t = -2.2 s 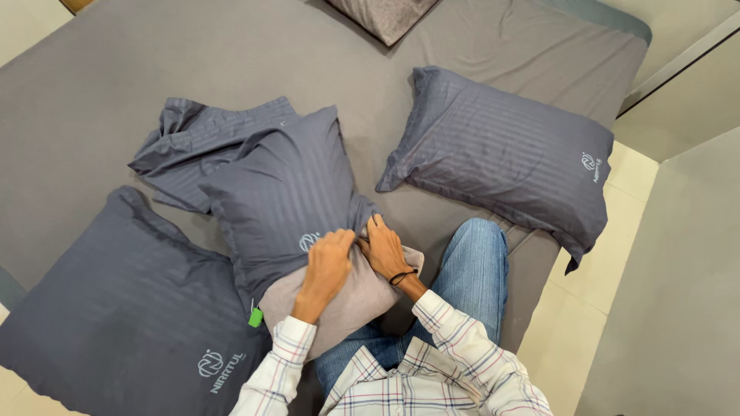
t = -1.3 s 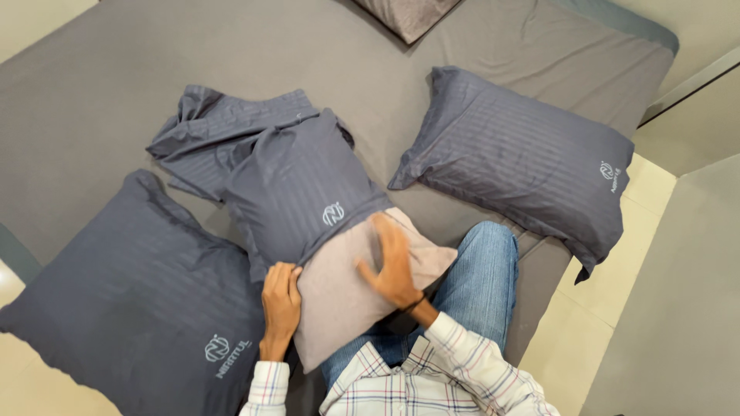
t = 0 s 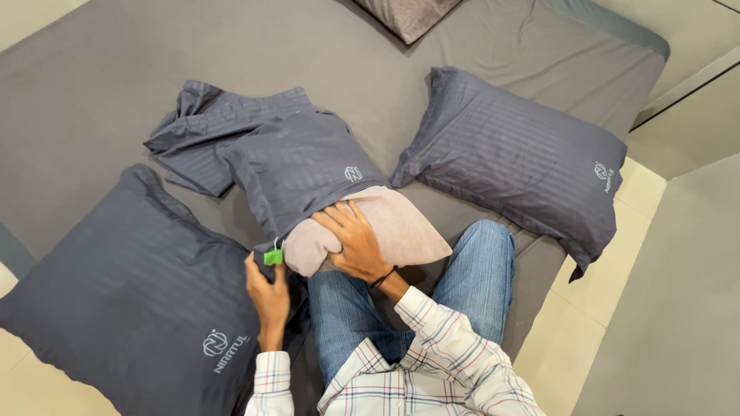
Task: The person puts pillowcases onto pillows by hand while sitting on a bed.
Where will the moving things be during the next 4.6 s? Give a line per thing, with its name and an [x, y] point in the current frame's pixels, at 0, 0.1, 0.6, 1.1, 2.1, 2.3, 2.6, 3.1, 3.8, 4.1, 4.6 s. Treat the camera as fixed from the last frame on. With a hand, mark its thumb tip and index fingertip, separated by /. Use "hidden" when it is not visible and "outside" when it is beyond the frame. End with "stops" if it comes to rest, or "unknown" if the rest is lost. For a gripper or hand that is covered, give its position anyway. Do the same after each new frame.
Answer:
dark grey striped pillowcase with logo and green tag: [303, 173] [301, 171] [295, 157] [294, 174] [291, 174] [287, 176] [296, 177] [300, 176] [309, 188] stops
pinkish-beige pillow: [365, 229] [364, 227] [364, 202] [344, 239] [355, 240] [362, 241] [357, 250] [349, 261] [345, 277] [348, 274] [333, 276]
left hand: [281, 258]/[265, 250] [289, 254]/[276, 245] [314, 223]/[305, 218] [305, 271]/[307, 269] [320, 230]/[314, 214] [356, 202]/[352, 187] [357, 197]/[354, 195] [377, 202]/[383, 195] [381, 234]/[390, 220] [388, 223]/[387, 218] [406, 244]/[408, 209]
right hand: [323, 245]/[314, 214] [326, 241]/[315, 209] [338, 193]/[336, 164] [299, 287]/[288, 240] [309, 303]/[290, 272] [312, 315]/[300, 289] [398, 215]/[412, 191] [379, 244]/[383, 219] [385, 247]/[395, 229] [406, 236]/[410, 215] [403, 227]/[401, 221]

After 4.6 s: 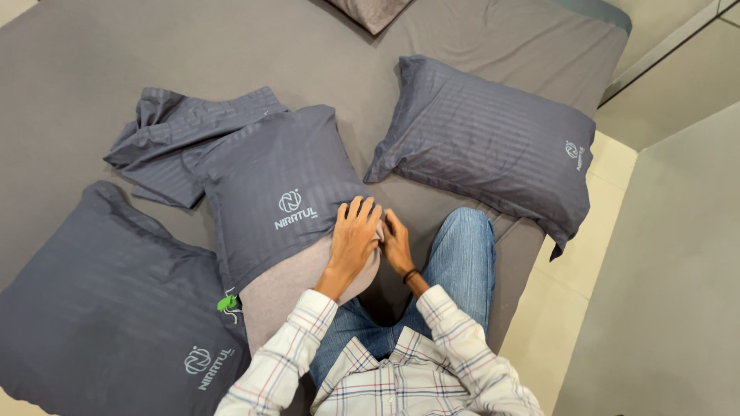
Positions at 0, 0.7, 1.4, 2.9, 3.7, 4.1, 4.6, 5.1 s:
dark grey striped pillowcase with logo and green tag: [280, 187] [284, 190] [285, 189] [294, 200] stops
pinkish-beige pillow: [310, 277] [323, 275] [316, 283] [319, 302] [326, 300] [326, 294] [326, 295] [329, 299]
left hand: [381, 239]/[379, 204] [324, 237]/[317, 203] [286, 245]/[283, 209] [244, 207]/[232, 202] [241, 260]/[238, 258] [237, 265]/[236, 262] [226, 221]/[225, 233] [200, 237]/[198, 243]
right hand: [379, 221]/[377, 216] [388, 242]/[386, 226] [341, 226]/[342, 224] [312, 224]/[309, 212] [323, 210]/[318, 202] [359, 183]/[353, 195] [360, 187]/[359, 194] [370, 164]/[376, 170]

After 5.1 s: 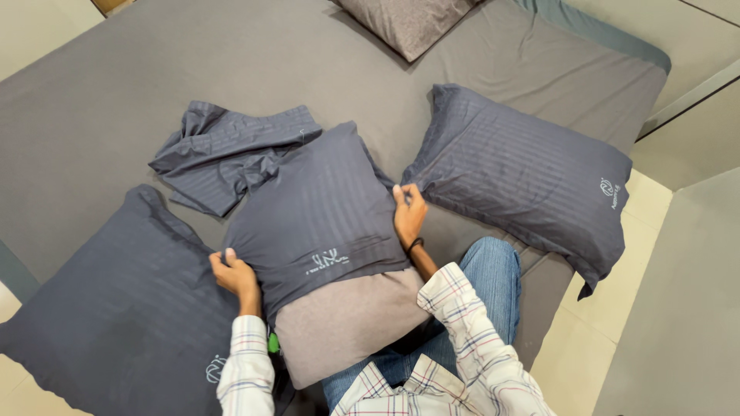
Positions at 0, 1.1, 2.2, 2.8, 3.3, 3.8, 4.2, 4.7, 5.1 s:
dark grey striped pillowcase with logo and green tag: [319, 220] [345, 220] [344, 221] [339, 201] [343, 206] [347, 209] stops
pinkish-beige pillow: [349, 318] [360, 326] [361, 332] [365, 325] [357, 325] [361, 329] [362, 326] [354, 326] [356, 327]
left hand: [227, 248]/[224, 254] [266, 184]/[269, 200] [259, 189]/[256, 198] [258, 125]/[251, 93] [249, 187]/[246, 182] [258, 178]/[254, 181] [270, 198]/[264, 206] [295, 221]/[275, 220] [336, 293]/[328, 265]
right hand: [396, 185]/[402, 191] [412, 201]/[407, 210] [418, 192]/[416, 196] [428, 120]/[413, 125] [409, 170]/[407, 163] [429, 128]/[433, 127] [413, 161]/[420, 171] [374, 216]/[388, 194] [362, 294]/[367, 240]

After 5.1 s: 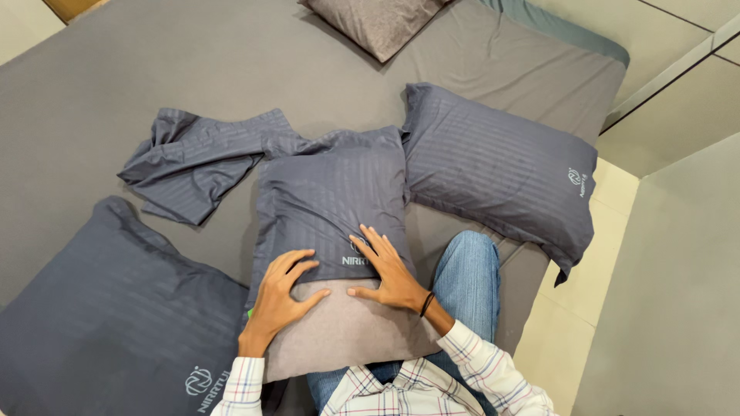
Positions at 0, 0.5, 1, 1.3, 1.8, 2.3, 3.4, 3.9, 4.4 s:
pinkish-beige pillow: [345, 321] [355, 325] [353, 327] [356, 324] [364, 294] [352, 304] [337, 321] [329, 324] [348, 296]
left hand: [324, 289]/[315, 261] [334, 278]/[341, 246] [274, 287]/[279, 261] [273, 282]/[276, 259] [275, 302]/[277, 279] [317, 285]/[318, 265] [395, 281]/[406, 259] [383, 290]/[392, 267] [311, 258]/[287, 221]
right hand: [350, 289]/[353, 236] [351, 290]/[352, 280] [340, 304]/[343, 279] [318, 362]/[300, 298] [315, 299]/[324, 279] [353, 303]/[350, 275] [428, 297]/[424, 289] [419, 304]/[417, 293] [398, 276]/[406, 235]

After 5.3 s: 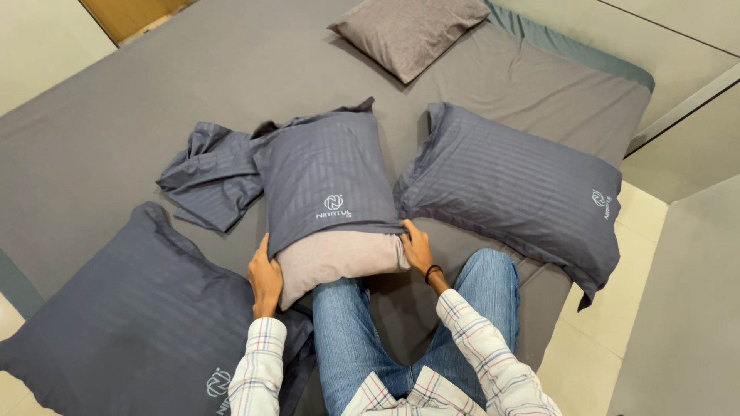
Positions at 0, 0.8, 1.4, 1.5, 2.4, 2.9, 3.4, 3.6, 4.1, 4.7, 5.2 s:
pinkish-beige pillow: [340, 257] [353, 248] [352, 251] [352, 250] [348, 251] [342, 248] [342, 243] [343, 235] [339, 232] [339, 245] [336, 247]
left hand: [272, 261]/[266, 235] [279, 259]/[278, 238] [273, 271]/[257, 270] [276, 274]/[276, 272] [250, 303]/[244, 306] [357, 284]/[347, 263] [362, 263]/[357, 247] [362, 273]/[355, 243] [363, 285]/[368, 269] [365, 262]/[364, 254] [378, 278]/[372, 271]
right hand: [403, 235]/[401, 225] [317, 253]/[300, 234] [312, 272]/[304, 237] [313, 273]/[304, 236] [313, 271]/[303, 239] [358, 270]/[332, 226] [352, 241]/[333, 216] [351, 234]/[336, 211] [350, 225]/[328, 204] [356, 247]/[338, 218] [364, 248]/[351, 219]

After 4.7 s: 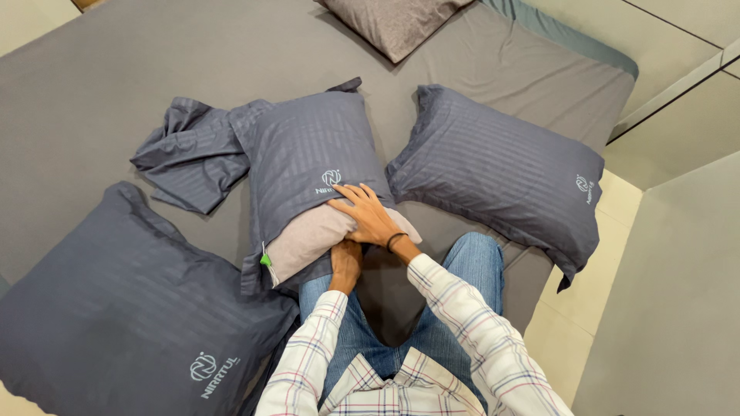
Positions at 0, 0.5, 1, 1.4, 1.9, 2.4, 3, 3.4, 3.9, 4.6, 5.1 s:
dark grey striped pillowcase with logo and green tag: [312, 159] [311, 157] [311, 157] [315, 158] [311, 162] [314, 162] [310, 168] [309, 167] [315, 174] stops
pinkish-beige pillow: [331, 229] [328, 231] [329, 232] [338, 230] [323, 242] [321, 243] [315, 243] [305, 242] [324, 243] [330, 239] [334, 234]
left hand: [355, 247]/[354, 239] [369, 263]/[364, 256] [362, 275]/[363, 261] [364, 256]/[356, 261] [374, 249]/[381, 243] [372, 253]/[382, 238] [307, 288]/[298, 276] [269, 286]/[274, 269] [273, 284]/[274, 276] [298, 265]/[289, 260] [327, 255]/[318, 250]
right hand: [348, 231]/[331, 202] [356, 233]/[344, 203] [376, 251]/[360, 237] [392, 257]/[391, 249] [392, 265]/[390, 249] [386, 246]/[387, 239] [385, 251]/[392, 238] [358, 244]/[361, 231] [304, 269]/[283, 263] [345, 269]/[341, 256] [357, 258]/[356, 251]

